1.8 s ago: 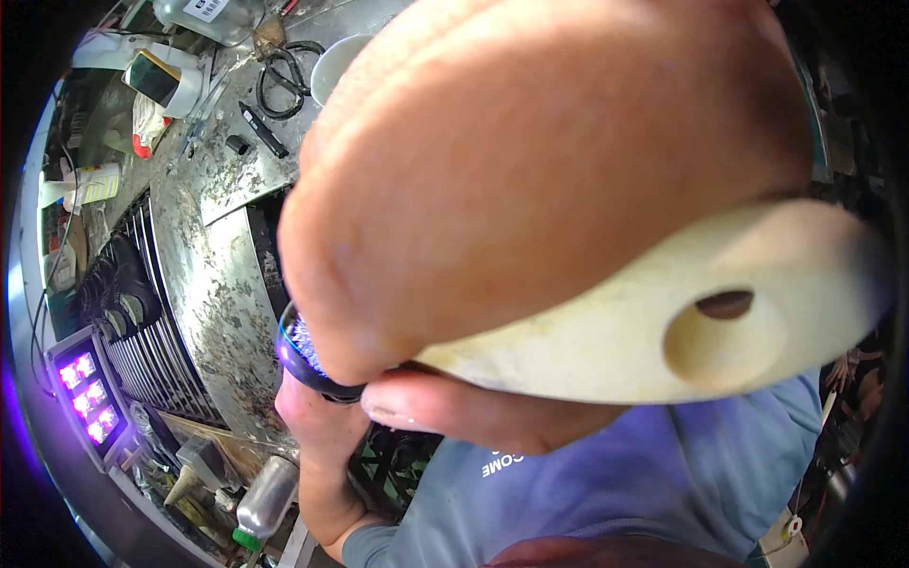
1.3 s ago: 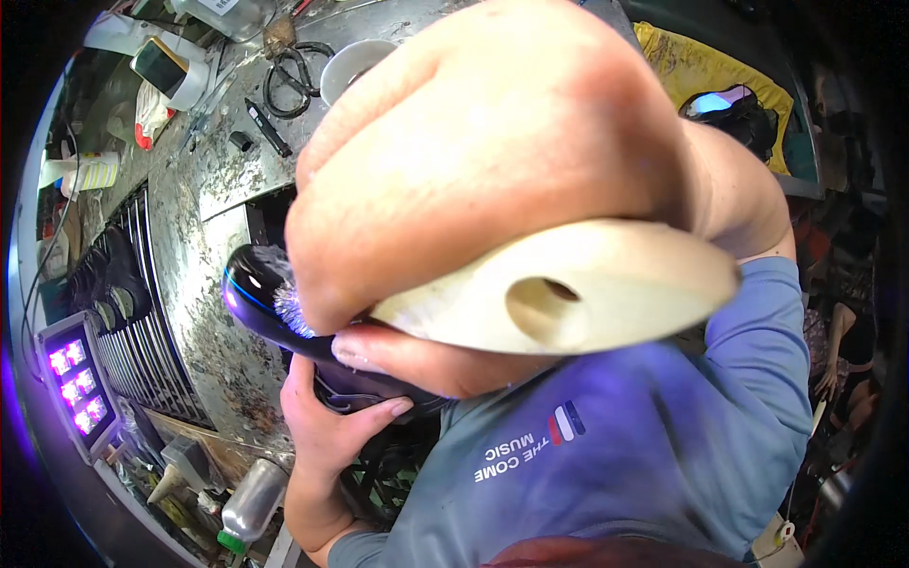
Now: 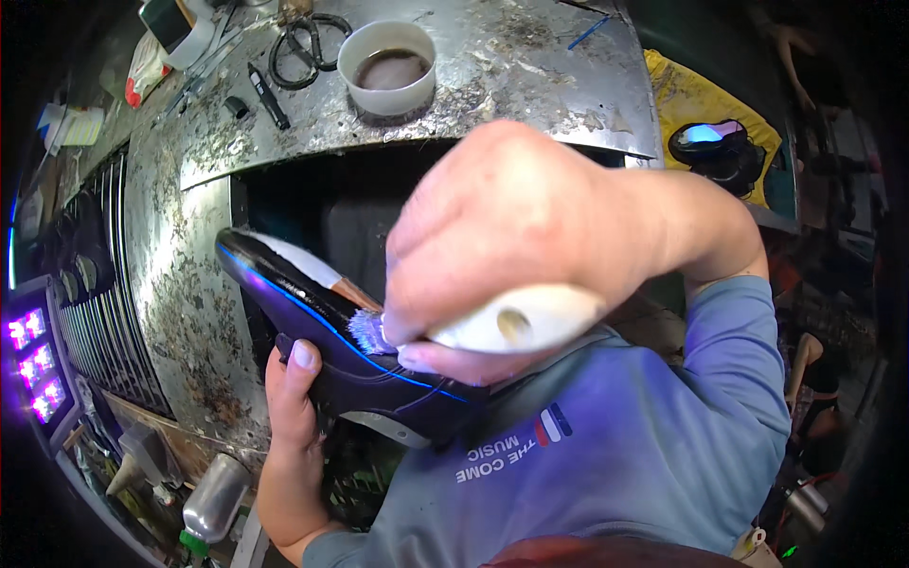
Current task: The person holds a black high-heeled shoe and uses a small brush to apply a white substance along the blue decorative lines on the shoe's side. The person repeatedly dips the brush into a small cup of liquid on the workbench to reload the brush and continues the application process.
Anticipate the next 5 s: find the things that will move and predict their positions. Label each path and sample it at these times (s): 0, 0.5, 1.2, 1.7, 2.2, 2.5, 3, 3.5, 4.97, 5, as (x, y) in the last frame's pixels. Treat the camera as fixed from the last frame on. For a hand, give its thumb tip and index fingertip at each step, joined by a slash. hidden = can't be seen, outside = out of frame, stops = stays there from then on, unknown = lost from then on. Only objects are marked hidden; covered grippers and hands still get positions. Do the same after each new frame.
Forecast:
small brush with pale wooden handle: (476, 325) (410, 45) (431, 196) (443, 316) (502, 354) (539, 387) (678, 452) (740, 413) (478, 363) (477, 366)
black leather shoe with blue line: (355, 355) (352, 353) (351, 348) (338, 355) (326, 339) (310, 332) (319, 319) (338, 352) (330, 407) (330, 407)
left hand: (297, 344)/(323, 307) (265, 353)/(306, 313) (286, 340)/(323, 305) (284, 334)/(322, 308) (280, 336)/(305, 304) (261, 334)/(300, 303) (277, 314)/(328, 274) (338, 302)/(390, 271) (379, 299)/(411, 277) (378, 299)/(410, 277)
right hand: (420, 339)/(410, 326) (393, 61)/(396, 48) (383, 264)/(366, 230) (414, 340)/(416, 305) (457, 361)/(470, 315) (479, 361)/(486, 322) (511, 366)/(503, 327) (553, 389)/(528, 353) (399, 360)/(369, 309) (397, 362)/(367, 311)

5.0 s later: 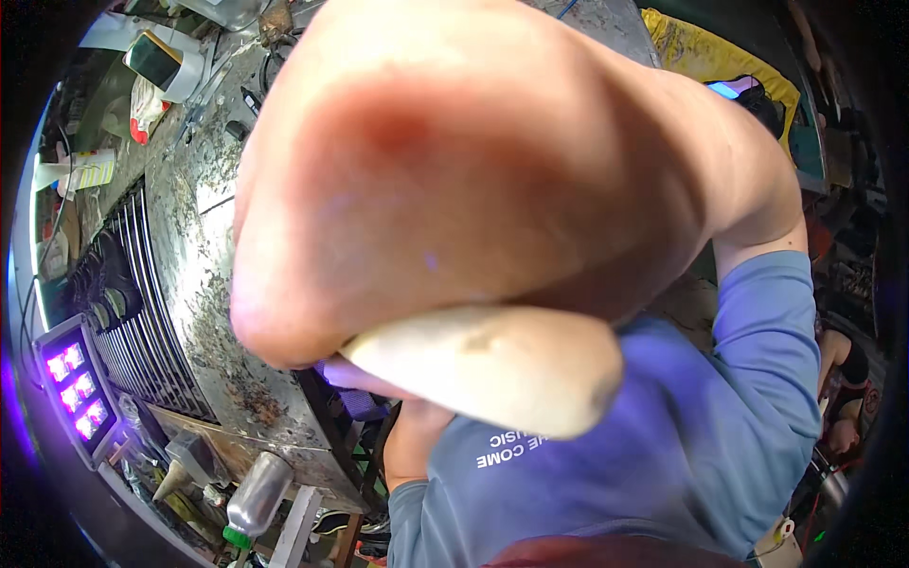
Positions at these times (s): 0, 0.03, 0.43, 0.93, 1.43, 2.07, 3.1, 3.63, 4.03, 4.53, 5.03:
small brush with pale wooden handle: (462, 362) (462, 365) (465, 321) (411, 317) (429, 312) (341, 242) (492, 122) (498, 129) (486, 114) (695, 85) (717, 86)
black leather shoe with blue line: (355, 402) (355, 402) (345, 398) (332, 418) (339, 409) (352, 384) (312, 350) (157, 321) (137, 265) hidden hidden
black leather shoe with blue line: (767, 111) (767, 111) (767, 111) (767, 111) (767, 111) (767, 111) (767, 111) (767, 111) (767, 111) (767, 111) (797, 130)
left hand: (396, 295)/(425, 271) (395, 295)/(423, 271) (411, 283)/(437, 265) (430, 296)/(459, 280) (428, 296)/(449, 298) (418, 326)/(432, 313) (303, 394)/(292, 335) (147, 327)/(133, 327) (142, 267)/(118, 288) (177, 304)/(151, 308) (262, 290)/(240, 273)
right hand: (381, 363)/(355, 316) (380, 364)/(355, 318) (375, 363)/(354, 320) (370, 375)/(351, 334) (381, 376)/(366, 336) (386, 376)/(373, 329) (506, 152)/(465, 124) (515, 160)/(483, 127) (490, 142)/(464, 114) (679, 82)/(674, 63) (708, 115)/(704, 98)

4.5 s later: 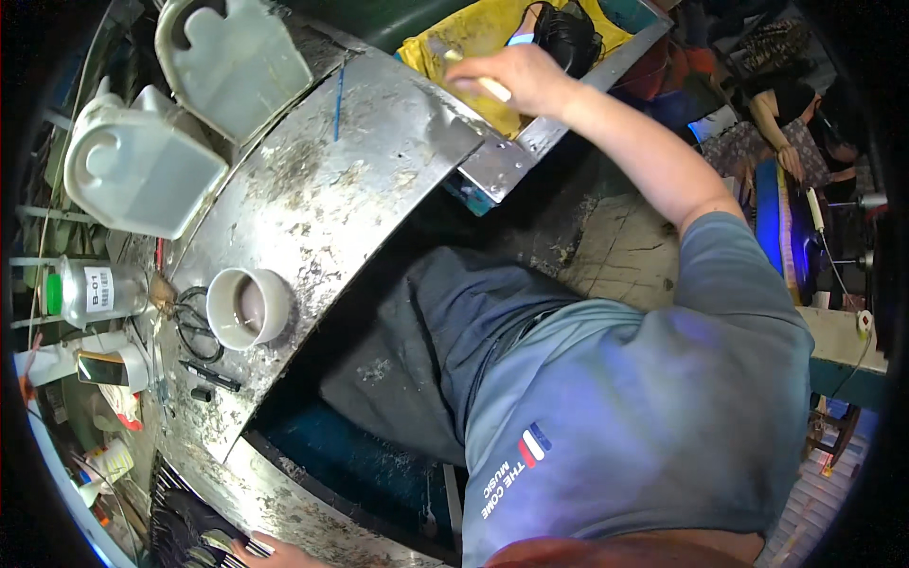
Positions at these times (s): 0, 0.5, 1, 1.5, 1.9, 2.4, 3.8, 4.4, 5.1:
small brush with pale wooden handle: (480, 78) (511, 43) outside (254, 310) (215, 270) (212, 293) (317, 411) (365, 411) (460, 413)
black leather shoe with blue line: (564, 31) (557, 34) outside (564, 528) (406, 488) (405, 495) (387, 504) (379, 499) (362, 509)
left hand: (253, 531)/(237, 544) (304, 490)/(280, 488) (346, 456)/(325, 451) (418, 510)/(350, 347) (383, 489)/(378, 428) (396, 494)/(380, 454) (378, 518)/(368, 516) (367, 503)/(335, 496) (390, 482)/(323, 489)
right hand: (466, 89)/(450, 77) (525, 74)/(510, 63) outside (370, 476)/(161, 392) (220, 332)/(223, 284) (224, 319)/(216, 307) (347, 474)/(328, 458) (397, 484)/(369, 451) (447, 484)/(420, 464)

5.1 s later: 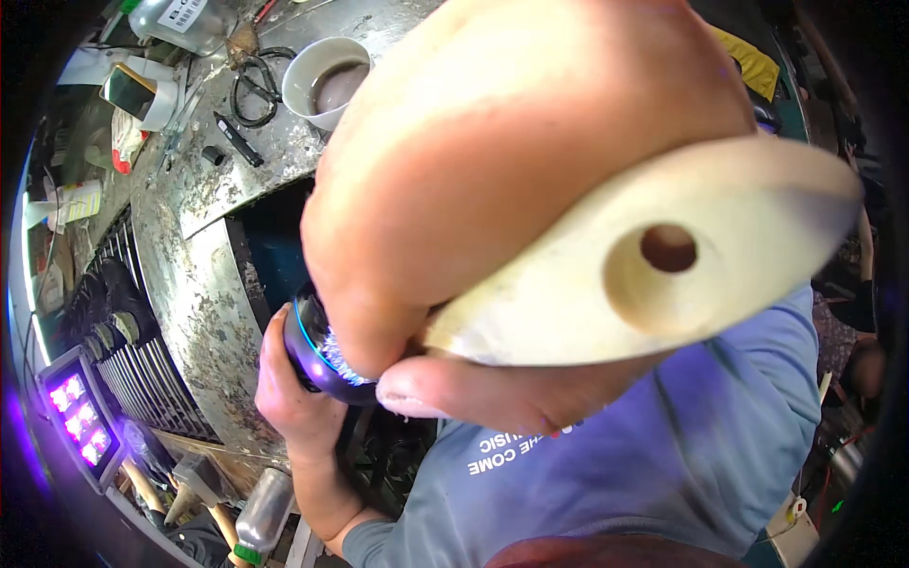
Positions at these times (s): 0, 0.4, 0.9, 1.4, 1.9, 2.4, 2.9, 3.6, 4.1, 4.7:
small brush with pale wooden handle: (582, 284) (573, 310) (452, 303) (429, 300) (364, 183) (339, 42) (321, 88) (396, 316) (431, 335) (578, 448)
black leather shoe with blue line: (324, 355) (276, 353) (313, 347) (358, 358) (368, 348) (365, 357) (360, 358) (343, 364) (333, 363) (294, 323)
left hand: (350, 348)/(280, 314) (385, 378)/(338, 339) (394, 401)/(338, 325) (338, 381)/(348, 312) (313, 363)/(334, 317) (308, 377)/(327, 333) (297, 378)/(321, 337) (304, 372)/(322, 342) (291, 374)/(310, 329) (293, 358)/(319, 314)
right hand: (503, 366)/(482, 323) (483, 370)/(465, 337) (349, 332)/(345, 308) (357, 321)/(347, 317) (339, 274)/(319, 230) (317, 68)/(314, 45) (303, 141)/(275, 117) (389, 364)/(368, 315) (413, 368)/(390, 329) (435, 362)/(405, 328)

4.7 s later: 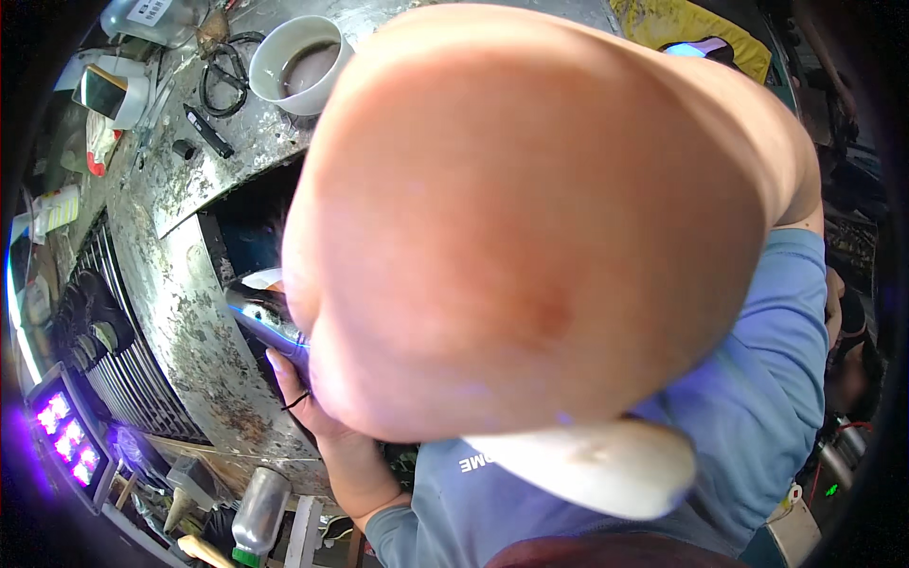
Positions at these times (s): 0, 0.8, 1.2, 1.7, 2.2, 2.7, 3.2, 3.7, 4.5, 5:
small brush with pale wooden handle: (575, 461) (284, 24) (286, 18) (265, 137) (285, 378) (334, 328) (369, 311) (344, 278) (376, 101) (433, 70)
black leather shoe with blue line: (273, 319) (330, 327) (326, 327) (311, 339) (359, 431) (306, 432) (301, 420) (307, 408) (295, 378) (175, 372)
left hand: (273, 357)/(297, 308) (345, 317)/(396, 268) (363, 302)/(395, 264) (358, 306)/(391, 264) (365, 300)/(394, 264) (384, 297)/(398, 272) (372, 308)/(391, 309) (368, 332)/(371, 325) (338, 343)/(362, 311) (164, 390)/(152, 387)
right hand: (414, 369)/(377, 333) (249, 108)/(239, 84) (281, 48)/(268, 34) (260, 286)/(218, 226) (288, 406)/(258, 360) (293, 402)/(268, 357) (309, 399)/(293, 352) (328, 384)/(318, 332) (381, 158)/(345, 149) (471, 79)/(433, 58)

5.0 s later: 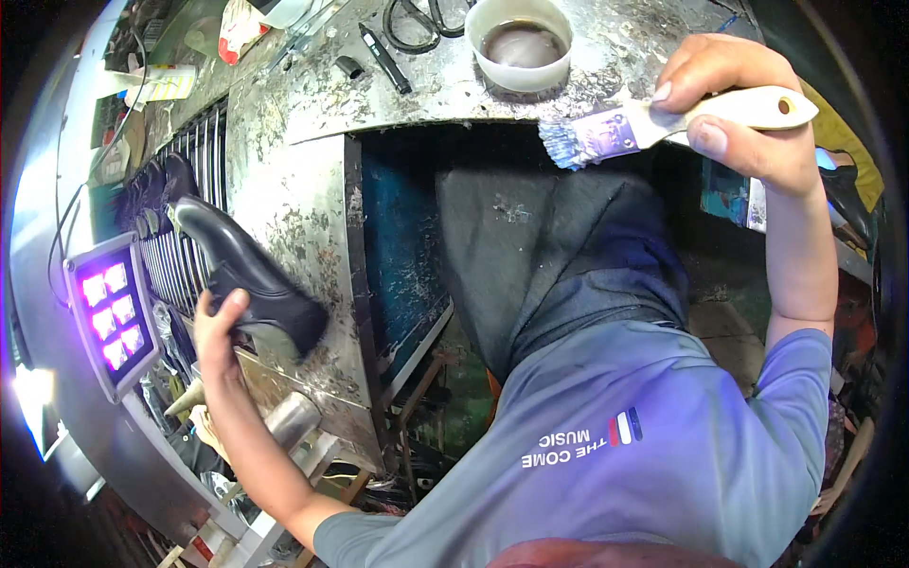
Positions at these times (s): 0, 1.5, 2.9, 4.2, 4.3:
small brush with pale wooden handle: (675, 121) (821, 167) outside (654, 51) (666, 78)
black leather shoe with blue line: (845, 199) (827, 191) (477, 327) (485, 355) (485, 354)
left hand: (237, 291)/(220, 282) (368, 239)/(352, 219) (468, 385)/(493, 274) (434, 344)/(420, 329) (430, 344)/(422, 331)
right hand: (706, 149)/(675, 109) (815, 192)/(817, 160) (575, 8)/outside (625, 66)/(588, 35) (636, 98)/(594, 59)

